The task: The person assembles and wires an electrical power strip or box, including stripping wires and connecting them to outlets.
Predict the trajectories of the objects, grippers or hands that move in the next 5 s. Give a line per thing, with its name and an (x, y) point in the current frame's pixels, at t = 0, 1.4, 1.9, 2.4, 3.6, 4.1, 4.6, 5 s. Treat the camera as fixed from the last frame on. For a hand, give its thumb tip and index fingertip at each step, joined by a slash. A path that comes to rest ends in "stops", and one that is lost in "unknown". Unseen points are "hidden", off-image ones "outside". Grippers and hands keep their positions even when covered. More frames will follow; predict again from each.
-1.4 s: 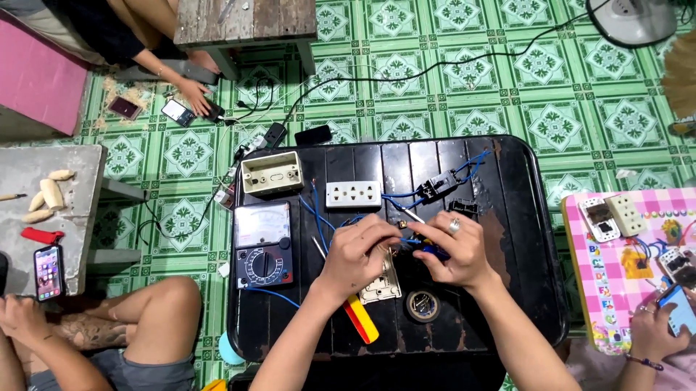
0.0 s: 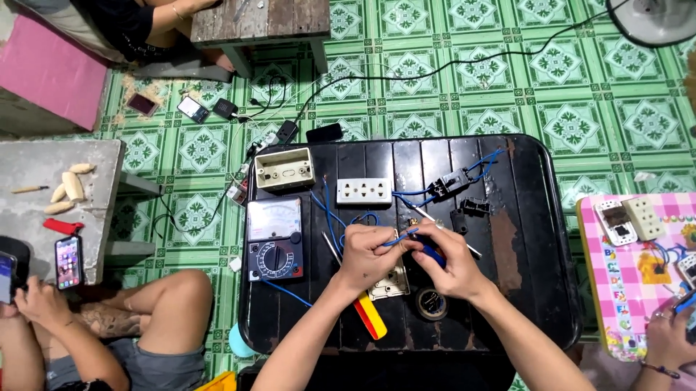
blue-handled cutting pliers: (428, 249) (422, 247) (420, 247) (419, 247) (435, 230) (436, 227) stops
short blue wire piece: (400, 238) (387, 232) (386, 232) (385, 231) hidden hidden hidden hidden
left hand: (414, 236)/(373, 259) (413, 232)/(365, 254) (413, 231)/(367, 254) (412, 230)/(367, 257) (254, 307)/(266, 322) outside outside/(258, 385) (232, 318)/(226, 322)
right hand: (412, 249)/(408, 238) (412, 244)/(408, 213) (415, 242)/(412, 204) (413, 244)/(412, 202) (436, 229)/(433, 195) unknown

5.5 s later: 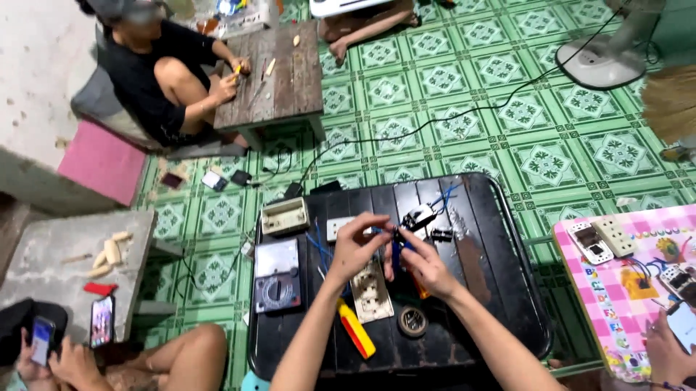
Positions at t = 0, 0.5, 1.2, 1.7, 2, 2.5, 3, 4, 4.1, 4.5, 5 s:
small bare copper wire piece: (391, 230) (383, 231) (380, 230) (386, 235) (388, 238) (388, 238) (385, 234) (380, 236) stops
left hand: (389, 235)/(387, 215) (383, 237)/(374, 217) (377, 230)/(378, 227) (383, 235)/(384, 231) (387, 238)/(384, 235) (386, 237)/(383, 234) (383, 234)/(384, 231) (374, 229)/(378, 228) (374, 230)/(377, 227) (371, 228)/(374, 224) (366, 226)/(370, 223)

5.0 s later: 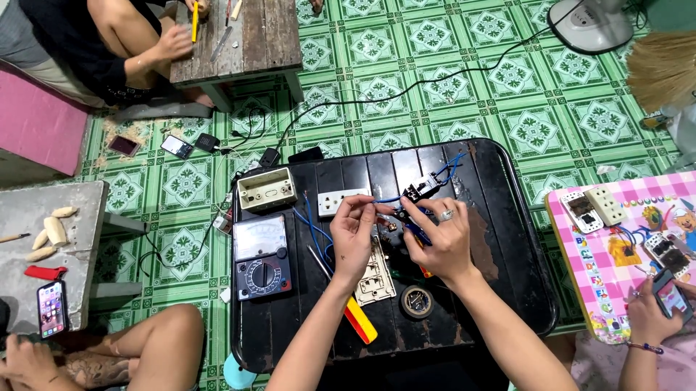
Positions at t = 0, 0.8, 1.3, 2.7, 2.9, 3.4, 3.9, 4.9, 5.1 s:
left hand: (370, 202)/(374, 198) (385, 208)/(387, 203) stops

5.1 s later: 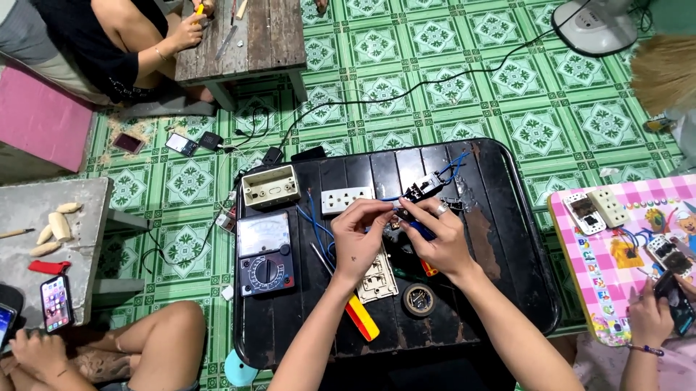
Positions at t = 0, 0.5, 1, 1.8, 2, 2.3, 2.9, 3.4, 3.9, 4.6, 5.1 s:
small bare copper wire piece: (396, 209) (396, 209) (397, 211) (396, 209) (396, 209) (396, 210) (393, 206) (391, 205) (389, 207) (385, 218) (382, 211)
left hand: (392, 208)/(392, 203) (392, 209)/(395, 205) (393, 209)/(395, 205) (393, 210)/(395, 205) (393, 210)/(395, 205) (393, 210)/(395, 204) (391, 208)/(393, 197) (388, 210)/(389, 197) (386, 211)/(387, 203) (376, 230)/(374, 210) (380, 228)/(379, 210)
right hand: (401, 219)/(399, 201) (402, 219)/(399, 200) (402, 220)/(399, 201) (403, 221)/(400, 201) (402, 221)/(399, 201) (403, 222)/(399, 204) (402, 222)/(399, 207) (400, 223)/(396, 206) (398, 223)/(394, 208) (391, 227)/(406, 233) (398, 224)/(410, 241)

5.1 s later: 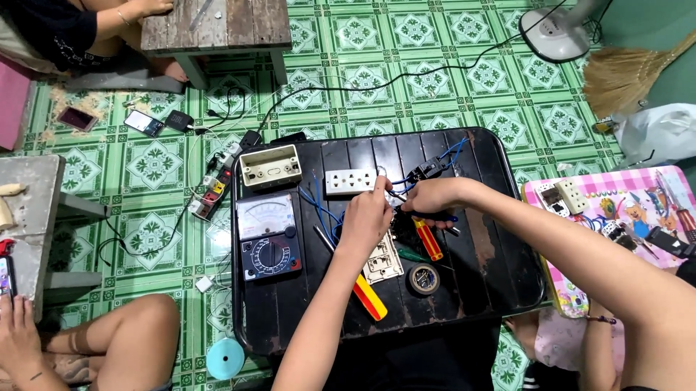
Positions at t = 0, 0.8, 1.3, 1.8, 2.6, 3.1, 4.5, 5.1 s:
blue-handled cutting pliers: (433, 218) (438, 211) (458, 187) (424, 208) (447, 187) (440, 194) (436, 210) (433, 212)
small bare copper wire piece: (389, 193) (390, 192) (382, 199) (381, 198) (425, 195) (410, 189) (417, 201) (416, 202)
left hand: (386, 210)/(388, 192) (380, 209)/(384, 200) (376, 209)/(381, 202) (377, 206)/(381, 199) (422, 197)/(427, 195) (410, 187)/(409, 184) (419, 199)/(417, 196) (420, 203)/(419, 198)
right hand: (404, 206)/(416, 222) (416, 198)/(425, 218) (450, 197)/(445, 181) (442, 216)/(422, 195) (422, 196)/(431, 184) (434, 195)/(421, 194) (431, 211)/(414, 207) (430, 212)/(417, 217)

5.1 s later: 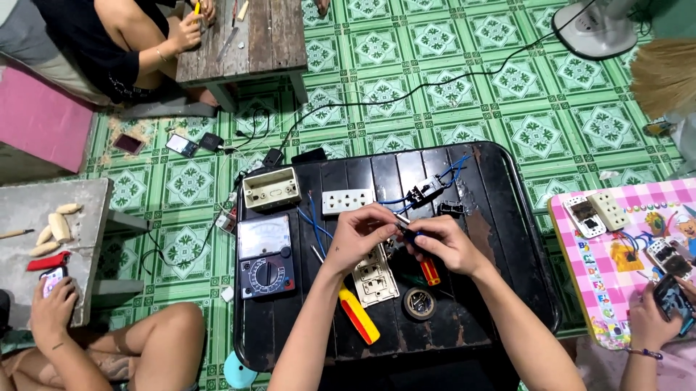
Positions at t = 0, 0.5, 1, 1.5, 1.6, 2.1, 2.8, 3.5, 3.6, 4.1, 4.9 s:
right hand: (414, 236)/(402, 241) (412, 233)/(403, 240) (412, 230)/(400, 237) (409, 233)/(397, 239) (409, 234)/(398, 239) (411, 233)/(407, 249) (412, 235)/(411, 252) (411, 238)/(398, 229) (410, 238)/(398, 229) (408, 238)/(401, 225) (410, 236)/(403, 222)

